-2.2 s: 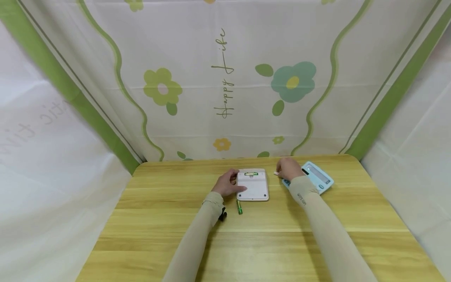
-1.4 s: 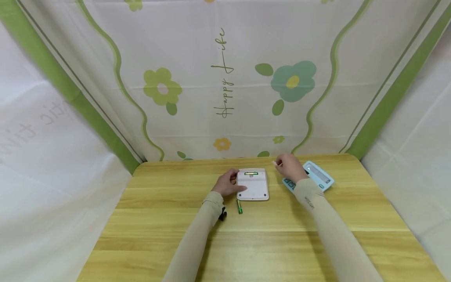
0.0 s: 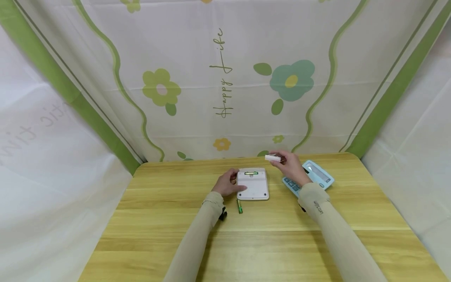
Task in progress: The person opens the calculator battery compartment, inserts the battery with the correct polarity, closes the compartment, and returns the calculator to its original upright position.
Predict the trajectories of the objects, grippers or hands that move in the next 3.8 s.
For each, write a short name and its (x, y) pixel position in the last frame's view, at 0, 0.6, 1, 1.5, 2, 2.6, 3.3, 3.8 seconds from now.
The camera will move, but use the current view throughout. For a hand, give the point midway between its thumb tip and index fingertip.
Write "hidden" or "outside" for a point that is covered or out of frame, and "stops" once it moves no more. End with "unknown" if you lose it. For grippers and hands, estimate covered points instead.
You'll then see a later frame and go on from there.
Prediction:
pale pink battery cover: (273, 158) (270, 158) (269, 158) (267, 163) (269, 165) (265, 169) (262, 172) (255, 172)
right hand: (271, 158) (269, 157) (270, 159) (268, 162) (269, 165) (263, 170) (261, 174) (257, 173)

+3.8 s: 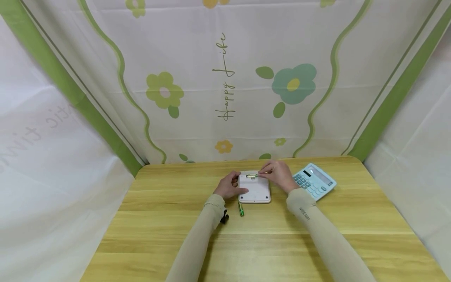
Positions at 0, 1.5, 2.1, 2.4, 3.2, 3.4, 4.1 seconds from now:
right hand: (259, 175) (250, 179) (252, 180) (252, 180) (252, 182) (252, 181) (264, 172)

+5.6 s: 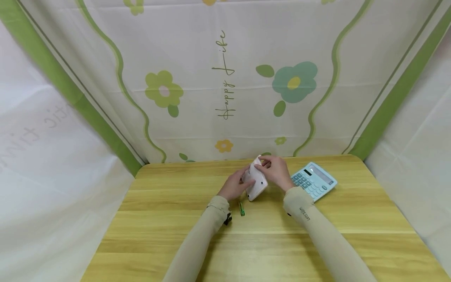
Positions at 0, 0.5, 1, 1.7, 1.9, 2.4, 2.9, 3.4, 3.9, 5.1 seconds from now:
pale pink calculator: (256, 179) (252, 178) (250, 178) (253, 179) (253, 178) (254, 178) (253, 180) (253, 180) (253, 181) (224, 184)
left hand: (253, 173) (250, 166) (249, 167) (248, 166) (247, 166) (243, 170) (240, 178) (240, 180) (239, 181) (213, 188)
right hand: (258, 162) (252, 162) (253, 163) (248, 166) (250, 168) (253, 171) (260, 170) (261, 171) (263, 176) (235, 177)

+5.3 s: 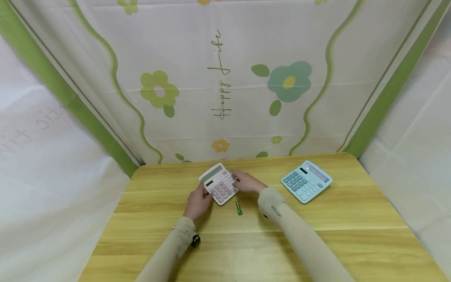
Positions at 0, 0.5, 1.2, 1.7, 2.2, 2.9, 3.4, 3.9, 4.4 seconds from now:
light blue calculator: (307, 182) (307, 182) (307, 182) (307, 182) (307, 181) (296, 180) (278, 181) (268, 182) (265, 181)
left hand: (206, 188) (204, 187) (239, 181) (287, 193) (290, 187) (279, 185) (264, 188) (256, 192) (255, 192)
right hand: (232, 178) (232, 178) (284, 168) (324, 169) (327, 174) (314, 172) (291, 170) (277, 169) (274, 168)

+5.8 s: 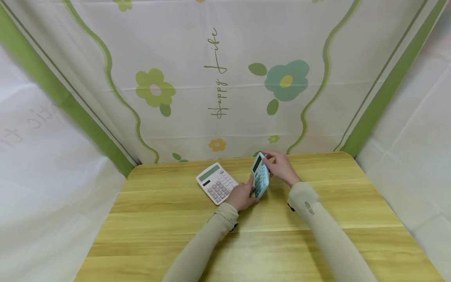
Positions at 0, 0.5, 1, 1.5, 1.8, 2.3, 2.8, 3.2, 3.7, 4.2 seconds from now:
light blue calculator: (261, 175) (259, 174) (258, 174) (257, 177) (257, 178) (258, 181) (260, 183) stops
left hand: (256, 188) (259, 185) (262, 178) (259, 179) (257, 180) (254, 180) (253, 185) (253, 188) stops
right hand: (263, 156) (259, 156) (257, 157) (259, 161) (259, 166) (261, 169) (265, 172) stops

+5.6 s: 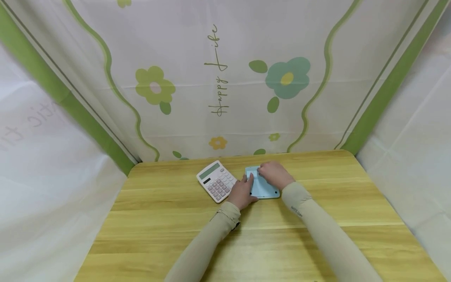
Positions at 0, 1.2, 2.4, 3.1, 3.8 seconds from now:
light blue battery cover: (259, 170) (261, 169) (278, 165) (283, 173) (282, 173)
right hand: (263, 175) (259, 171) (278, 164) (283, 171) (285, 173)

